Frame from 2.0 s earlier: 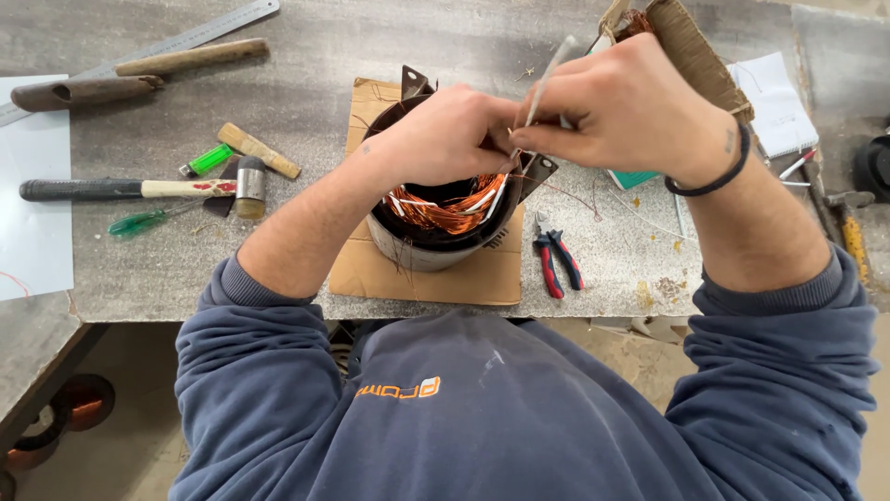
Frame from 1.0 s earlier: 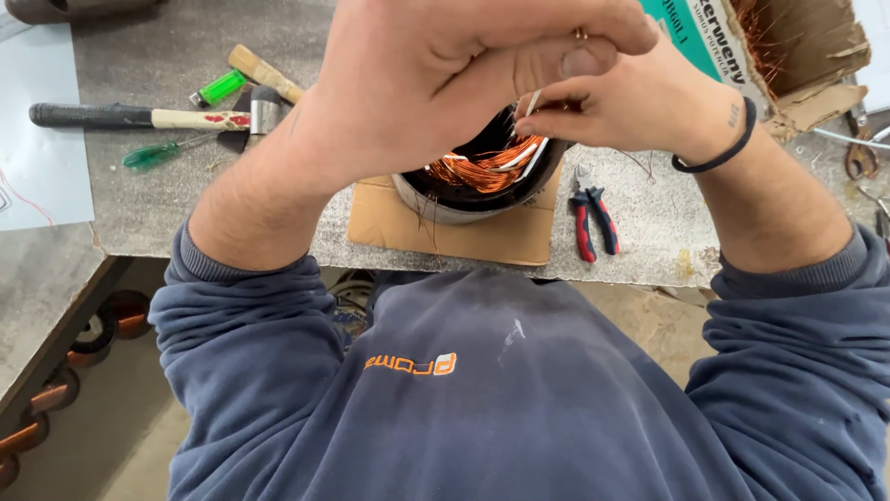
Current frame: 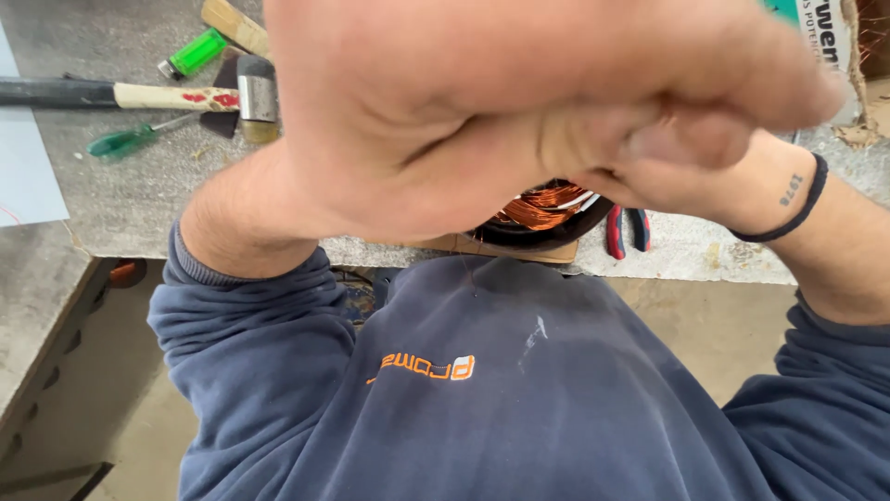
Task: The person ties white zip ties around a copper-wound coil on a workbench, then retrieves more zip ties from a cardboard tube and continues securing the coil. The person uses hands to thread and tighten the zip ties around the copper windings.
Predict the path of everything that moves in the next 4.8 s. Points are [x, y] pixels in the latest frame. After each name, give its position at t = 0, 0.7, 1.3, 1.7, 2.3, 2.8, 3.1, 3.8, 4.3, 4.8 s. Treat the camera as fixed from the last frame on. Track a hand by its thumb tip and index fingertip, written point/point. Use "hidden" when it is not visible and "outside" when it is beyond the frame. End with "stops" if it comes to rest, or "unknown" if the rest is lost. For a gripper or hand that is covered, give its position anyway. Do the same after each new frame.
white insulating sleeve on copper lead wire: [586, 177] [551, 223] [582, 97] [583, 64] [574, 84] [563, 105] [564, 92] [570, 81] [571, 79] [579, 74]
left hand: [621, 110]/[734, 94] [535, 271]/[553, 251] [476, 86]/[497, 75] [481, 43]/[486, 41] [451, 100]/[462, 84] [457, 104]/[464, 86] [444, 108]/[466, 94] [456, 111]/[460, 97] [454, 104]/[457, 96] [467, 99]/[469, 85]
right hand: [571, 177]/[566, 146] [577, 208]/[611, 181] [605, 143]/[594, 98] [623, 118]/[615, 74] [590, 147]/[608, 109] [599, 160]/[596, 116] [603, 146]/[596, 103] [607, 143]/[604, 113] [605, 146]/[605, 107] [594, 167]/[610, 104]

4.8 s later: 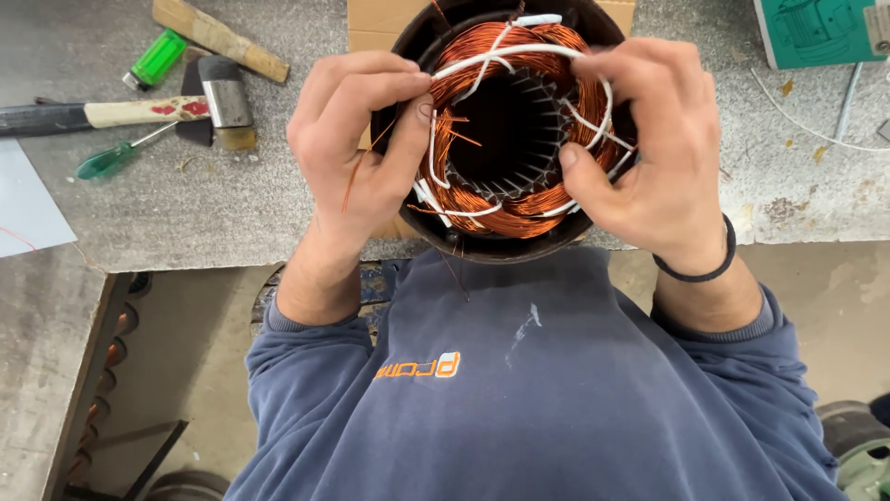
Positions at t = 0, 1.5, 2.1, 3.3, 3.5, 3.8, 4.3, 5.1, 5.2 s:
white insulating sleeve on copper lead wire: [549, 49] [484, 218] [489, 222] [498, 207] [498, 205] [505, 208] [500, 206] [481, 219] [517, 231]
left hand: [420, 93]/[416, 81] [414, 109]/[358, 2] [406, 115]/[308, 30] [442, 154]/[397, 22] [434, 152]/[404, 25] [436, 151]/[415, 47] [436, 156]/[383, 68] [448, 164]/[417, 68] [446, 162]/[418, 66]
right hand: [580, 153]/[591, 81] [516, 234]/[510, 207] [550, 216]/[545, 200] [550, 213]/[539, 179] [543, 210]/[535, 175] [550, 209]/[560, 186] [543, 210]/[533, 187] [514, 233]/[500, 194] [562, 245]/[557, 208]

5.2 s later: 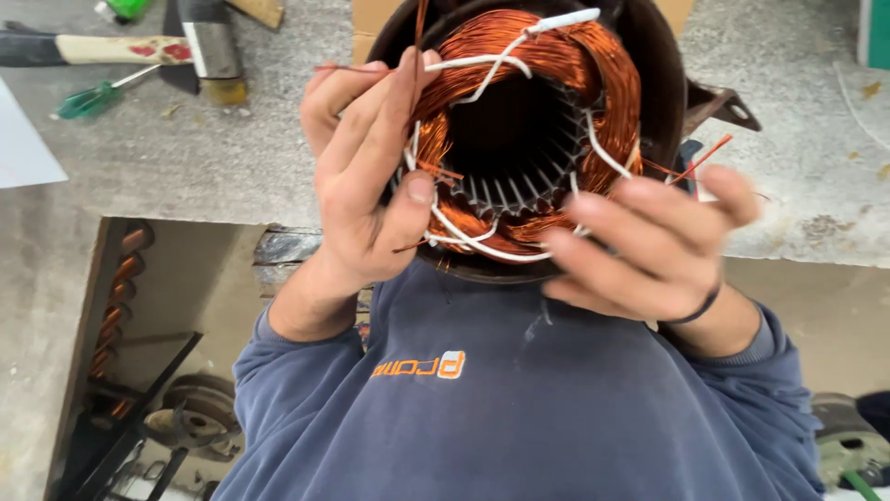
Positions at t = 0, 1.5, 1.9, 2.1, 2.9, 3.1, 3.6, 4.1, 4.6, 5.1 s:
white insulating sleeve on copper lead wire: [508, 256] [519, 239] [522, 237] [526, 241] [494, 233] [490, 232] [504, 235] [494, 235] [493, 237] [494, 247]
left hand: [435, 172]/[409, 54] [463, 187]/[440, 63] [463, 187]/[444, 61] [464, 189]/[441, 67] [467, 189]/[442, 64] [463, 181]/[441, 63] [462, 175]/[430, 61] [448, 154]/[425, 49] [453, 158]/[444, 76] [450, 162]/[423, 127]
right hand: [559, 268]/[559, 229] [608, 212]/[616, 152] [595, 216]/[612, 159] [592, 235]/[581, 167] [504, 250]/[519, 199] [502, 258]/[514, 200] [461, 136]/[456, 94] [457, 115]/[456, 98] [474, 123]/[447, 124] [455, 145]/[388, 133]

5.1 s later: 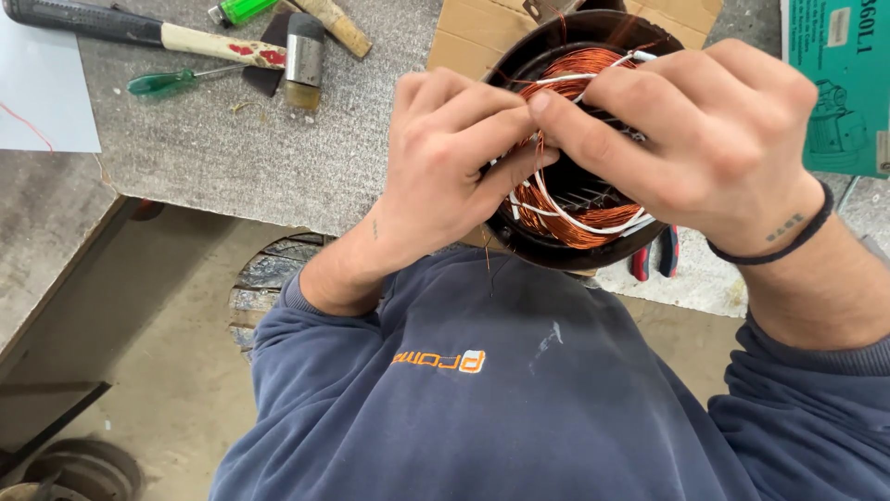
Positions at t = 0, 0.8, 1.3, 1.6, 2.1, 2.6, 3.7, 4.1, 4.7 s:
white insulating sleeve on copper lead wire: [573, 221] [571, 219] [577, 225] [583, 219] [591, 226] [592, 226] [546, 210] [548, 283] [631, 231]
left hand: [546, 152]/[535, 119] [538, 159]/[538, 134] [537, 164]/[540, 139] [554, 124]/[549, 105] [570, 128]/[543, 67] [563, 118]/[548, 96] [507, 139]/[514, 124] [486, 299]/[447, 301] [358, 349]/[339, 333]
right hand: [580, 120]/[543, 99] [668, 138]/[650, 128] [572, 92]/[573, 81] [618, 100]/[618, 91] [595, 110]/[608, 107] [601, 95]/[609, 91] [580, 196]/[598, 166] [564, 263]/[575, 266] [538, 292]/[536, 288]

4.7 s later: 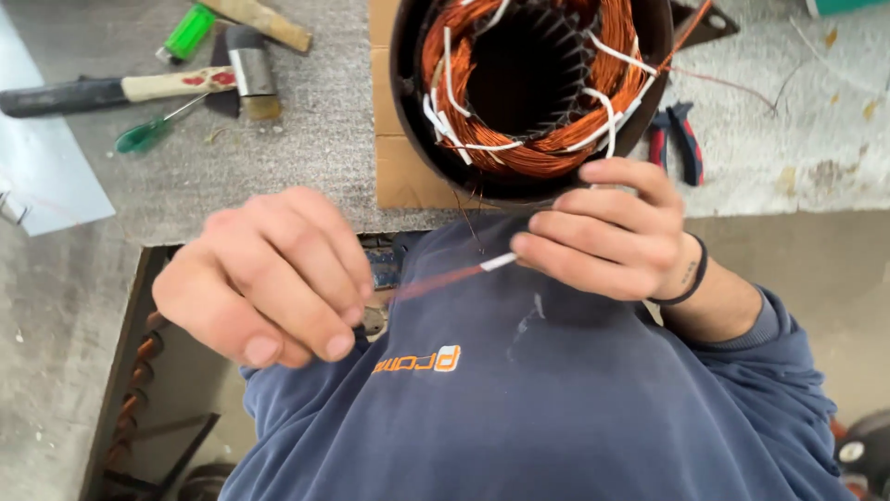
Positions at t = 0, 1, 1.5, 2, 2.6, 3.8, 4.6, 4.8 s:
white insulating sleeve on copper lead wire: [609, 150] [583, 191] [582, 189] [551, 205] [676, 115] [674, 124] [670, 134] [670, 134]
left hand: [301, 340]/[279, 328] [428, 181]/[418, 144] [464, 279]/[480, 253] [418, 243]/[414, 230] [454, 174]/[439, 135] [482, 122]/[467, 110] [484, 96]/[464, 88] [481, 102]/[466, 94]
right hand: [527, 242]/[522, 238] [510, 244]/[507, 240] [522, 241]/[514, 242] [657, 191]/[669, 193] [619, 217]/[634, 204] [628, 212]/[660, 218] [623, 207]/[651, 229] [619, 204]/[651, 227]

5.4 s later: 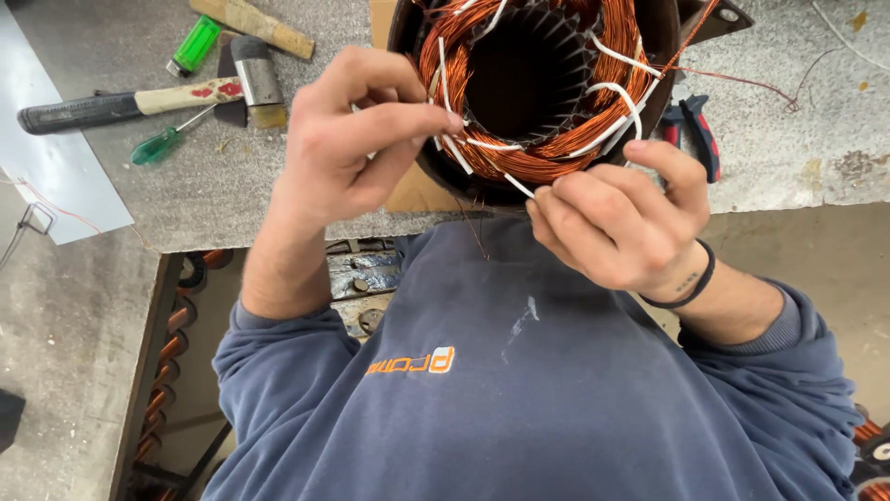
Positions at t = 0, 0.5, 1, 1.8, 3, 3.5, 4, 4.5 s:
white insulating sleeve on copper lead wire: [637, 128] [481, 150] [483, 149] [510, 173] [533, 162] [543, 160] [541, 151] [518, 152]
left hand: [422, 120]/[447, 116] [373, 64]/[402, 57] [387, 25]/[384, 6] [436, 91]/[404, 22] [455, 66]/[412, 27] [479, 107]/[447, 71] [460, 84]/[441, 63] [462, 84]/[446, 54]
right hand: [541, 185]/[549, 190] [486, 169]/[496, 153] [493, 160]/[504, 148] [522, 127]/[535, 114] [487, 48]/[479, 27] [500, 33]/outside [602, 131]/[589, 121] [566, 149]/[544, 136]

